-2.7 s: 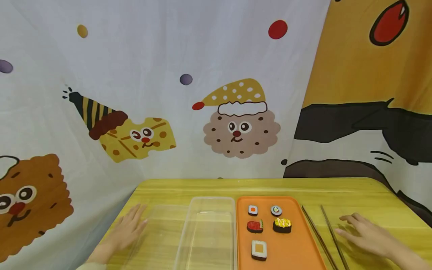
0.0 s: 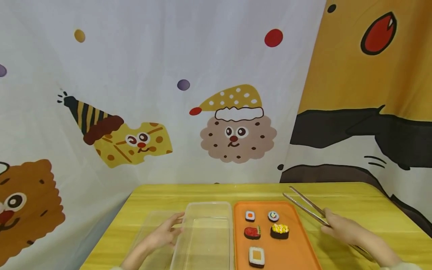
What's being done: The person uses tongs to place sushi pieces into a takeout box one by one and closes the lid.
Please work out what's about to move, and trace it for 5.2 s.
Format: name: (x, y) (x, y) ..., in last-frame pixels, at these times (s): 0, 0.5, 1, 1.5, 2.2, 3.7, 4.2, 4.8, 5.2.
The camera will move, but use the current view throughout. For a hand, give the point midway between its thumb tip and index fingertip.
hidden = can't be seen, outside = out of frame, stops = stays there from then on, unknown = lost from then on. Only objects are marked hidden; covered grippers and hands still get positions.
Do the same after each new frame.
metal tongs: (323, 219) (320, 217) (316, 216) (306, 214) (288, 212) (280, 192) (265, 189) (244, 198) (233, 202)
small square sushi roll with orange-red center: (250, 216) (250, 216) (250, 216) (250, 216) (250, 216) (239, 192) (225, 192) (209, 207) (202, 216)
right hand: (324, 224) (321, 224) (315, 221) (303, 218) (285, 218) (274, 196) (259, 193) (238, 205) (228, 209)

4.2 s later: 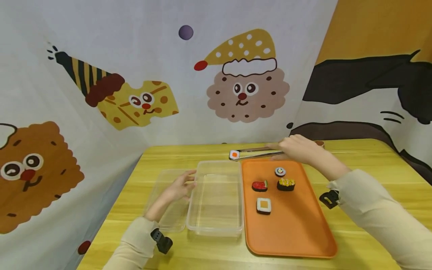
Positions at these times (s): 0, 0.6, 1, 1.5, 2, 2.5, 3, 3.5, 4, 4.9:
metal tongs: (275, 151) (253, 160) (242, 165) (234, 167) (231, 169) (232, 171) (237, 167) (248, 162) (277, 154) (320, 168)
small square sushi roll with orange-red center: (234, 155) (218, 169) (212, 178) (210, 180) stops
right hand: (269, 155) (248, 166) (238, 171) (234, 175) (234, 177) (234, 178) (233, 174) (243, 165) (271, 157) (316, 171)

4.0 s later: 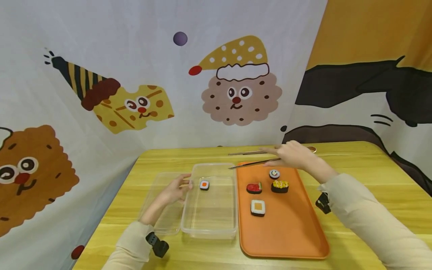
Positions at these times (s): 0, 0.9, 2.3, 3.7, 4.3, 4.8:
metal tongs: (270, 156) (312, 170) (314, 164) (262, 161) (239, 165) (235, 168)
round sushi roll with green and yellow center: (274, 174) (274, 174) (273, 159) (223, 170) (216, 179) (217, 183)
right hand: (264, 159) (309, 173) (309, 166) (256, 166) (243, 172) (240, 175)

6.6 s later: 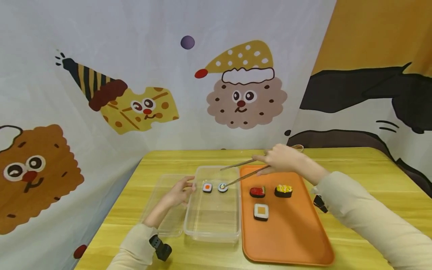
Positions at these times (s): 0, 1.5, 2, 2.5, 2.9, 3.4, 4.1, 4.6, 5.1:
metal tongs: (259, 164) (290, 177) (292, 173) (293, 165) (288, 158) (271, 157) (241, 170) (230, 181) (231, 182)
red roe sushi: (257, 192) (257, 191) (256, 184) (255, 175) (249, 168) (234, 168) (211, 186) (205, 198) (206, 198)
right hand: (256, 168) (288, 184) (288, 179) (288, 169) (282, 163) (266, 162) (238, 177) (230, 188) (231, 189)

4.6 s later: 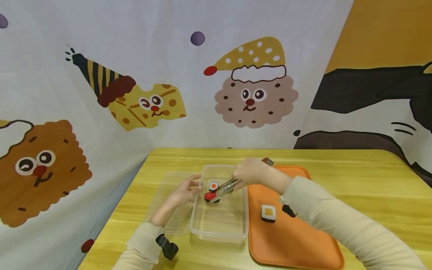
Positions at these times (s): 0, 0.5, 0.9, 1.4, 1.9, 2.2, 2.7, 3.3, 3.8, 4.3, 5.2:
metal tongs: (238, 181) (239, 183) (240, 186) (251, 177) (283, 170) (305, 172) (329, 185) (336, 191) (336, 192) (331, 182) (297, 170)
yellow corn sushi: (293, 193) (293, 193) (293, 193) (293, 193) (293, 193) (293, 193) (293, 193) (292, 192) (293, 192) (286, 181) (252, 171)
right hand: (238, 188) (239, 190) (239, 191) (248, 180) (280, 172) (300, 175) (328, 188) (335, 195) (337, 197) (333, 187) (297, 175)

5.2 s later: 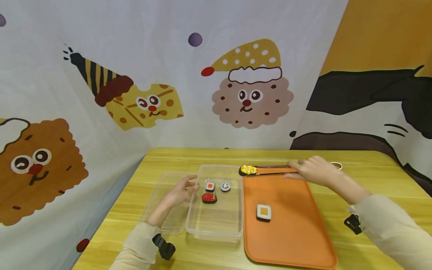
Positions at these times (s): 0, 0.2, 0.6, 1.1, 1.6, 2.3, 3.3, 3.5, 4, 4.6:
metal tongs: (292, 170) (281, 170) (261, 173) (246, 179) (246, 180) (248, 178) (295, 171) (300, 182) (305, 201) (304, 192)
yellow corn sushi: (248, 170) (237, 172) (224, 183) (222, 193) (226, 194) (230, 197) stops
large square sushi roll with yellow center: (264, 212) (264, 212) (264, 212) (264, 212) (264, 212) (264, 212) (264, 212) (264, 212) (264, 211) (263, 198)
right hand: (292, 174) (281, 175) (262, 179) (250, 185) (249, 186) (249, 185) (291, 175) (297, 186) (302, 205) (299, 196)

